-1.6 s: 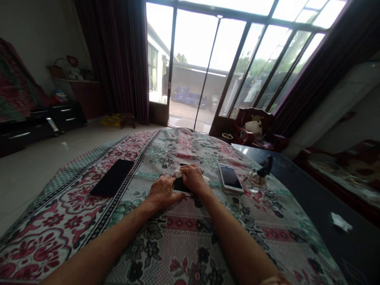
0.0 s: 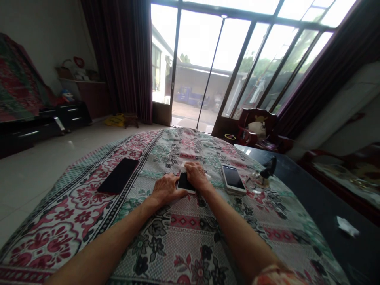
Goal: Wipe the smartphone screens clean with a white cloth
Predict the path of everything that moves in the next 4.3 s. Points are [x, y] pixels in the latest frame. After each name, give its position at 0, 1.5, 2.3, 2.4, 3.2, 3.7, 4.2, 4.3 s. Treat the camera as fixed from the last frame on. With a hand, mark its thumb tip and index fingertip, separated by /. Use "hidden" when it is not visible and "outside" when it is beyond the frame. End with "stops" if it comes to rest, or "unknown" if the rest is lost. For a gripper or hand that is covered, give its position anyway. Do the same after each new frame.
white wiping cloth: [183, 169] [187, 186] [183, 171] [182, 175] [187, 170] [206, 182] [190, 167] [191, 167]
left hand: [187, 191]/[181, 184] [185, 190]/[181, 184] [180, 189]/[178, 189] [178, 189]/[177, 189] [176, 189]/[178, 186] [175, 188]/[176, 185] [195, 192]/[185, 168] [191, 190]/[184, 167]
right hand: [187, 169]/[183, 170] [191, 189]/[188, 192] [186, 170]/[181, 172] [184, 175]/[180, 177] [190, 170]/[186, 172] [182, 185]/[175, 188] [193, 166]/[189, 165] [193, 167]/[189, 167]

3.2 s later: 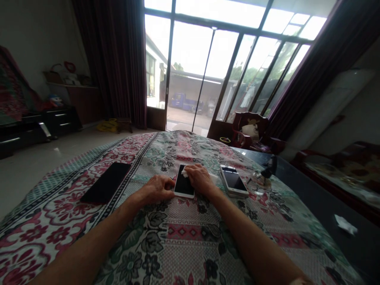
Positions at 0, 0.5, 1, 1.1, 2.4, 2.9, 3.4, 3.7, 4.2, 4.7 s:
white wiping cloth: [185, 173] [205, 185] [188, 169] [189, 169] [198, 192] [191, 169] [174, 185] [194, 173] [176, 185] [192, 175]
left hand: [173, 194]/[176, 191] [172, 193]/[173, 190] [195, 197]/[182, 171] [190, 195]/[181, 169] [176, 194]/[170, 182] [177, 194]/[171, 180] [176, 194]/[170, 180] [176, 194]/[169, 180] [176, 193]/[170, 180] [174, 190]/[169, 175]
right hand: [187, 173]/[183, 175] [180, 189]/[172, 193] [191, 169]/[187, 168] [191, 169]/[187, 169] [172, 183]/[169, 187] [194, 170]/[191, 174] [180, 191]/[175, 194] [200, 177]/[195, 179] [180, 196]/[178, 198] [197, 180]/[191, 181]

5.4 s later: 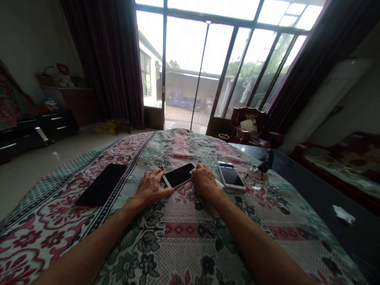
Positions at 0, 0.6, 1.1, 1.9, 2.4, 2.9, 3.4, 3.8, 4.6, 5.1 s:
white wiping cloth: [193, 172] [178, 174] [176, 173] [189, 164] [176, 170] [179, 169] [169, 171] [170, 183] [171, 190] [187, 182]
left hand: [172, 188]/[168, 175] [172, 188]/[167, 176] [172, 188]/[167, 176] [172, 188]/[166, 175] [170, 187]/[166, 175] [167, 185]/[166, 177] [167, 185]/[164, 173] [162, 188]/[165, 174] [162, 188]/[164, 175] [175, 189]/[174, 174]
right hand: [197, 175]/[193, 179] [181, 184]/[178, 181] [179, 182]/[175, 178] [190, 170]/[188, 168] [179, 175]/[177, 175] [182, 173]/[179, 175] [171, 181]/[167, 178] [177, 185]/[170, 187] [177, 199]/[169, 199] [190, 189]/[184, 191]

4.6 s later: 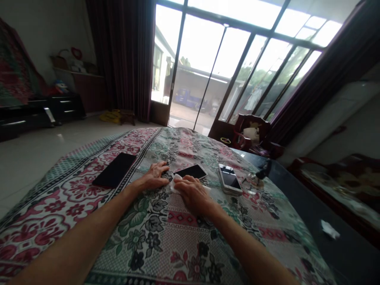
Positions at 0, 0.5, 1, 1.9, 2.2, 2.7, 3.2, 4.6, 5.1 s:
white wiping cloth: [176, 184] [191, 178] [185, 178] [191, 171] [197, 171] [194, 170] [196, 169] [198, 173] [193, 167]
left hand: [167, 181]/[170, 169] [179, 183]/[179, 169] [181, 186]/[180, 165] [180, 186]/[180, 165] stops
right hand: [181, 191]/[174, 191] [193, 185]/[187, 185] [189, 187]/[182, 181] [194, 177]/[188, 174] [200, 177]/[194, 171] [199, 175]/[191, 174] [202, 173]/[195, 169] [203, 170]/[197, 172] [203, 167]/[196, 167]

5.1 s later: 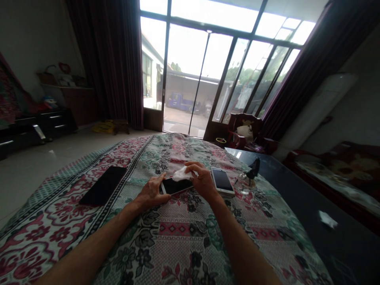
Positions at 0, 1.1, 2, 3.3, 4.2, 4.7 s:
white wiping cloth: [182, 174] [177, 198] [181, 191] [176, 184] [176, 183] [194, 175]
right hand: [192, 173]/[185, 174] [175, 185]/[177, 179] [181, 191]/[178, 191] [169, 198]/[164, 193] [168, 194]/[162, 191] [192, 181]/[189, 175]

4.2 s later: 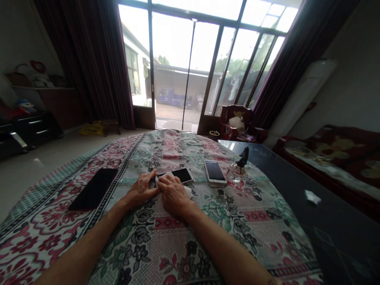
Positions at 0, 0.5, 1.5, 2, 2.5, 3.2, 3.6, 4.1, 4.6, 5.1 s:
white wiping cloth: [170, 179] [187, 169] [183, 178] [186, 179] [185, 178] [174, 174] [185, 171] [169, 173] [182, 170] [169, 180]
right hand: [162, 190]/[156, 187] [186, 175]/[183, 170] [181, 186]/[179, 175] [181, 187]/[179, 174] [182, 187]/[179, 176] [170, 181]/[167, 175] [183, 179]/[181, 171] [166, 183]/[161, 179] [182, 177]/[178, 172] [161, 190]/[156, 187]

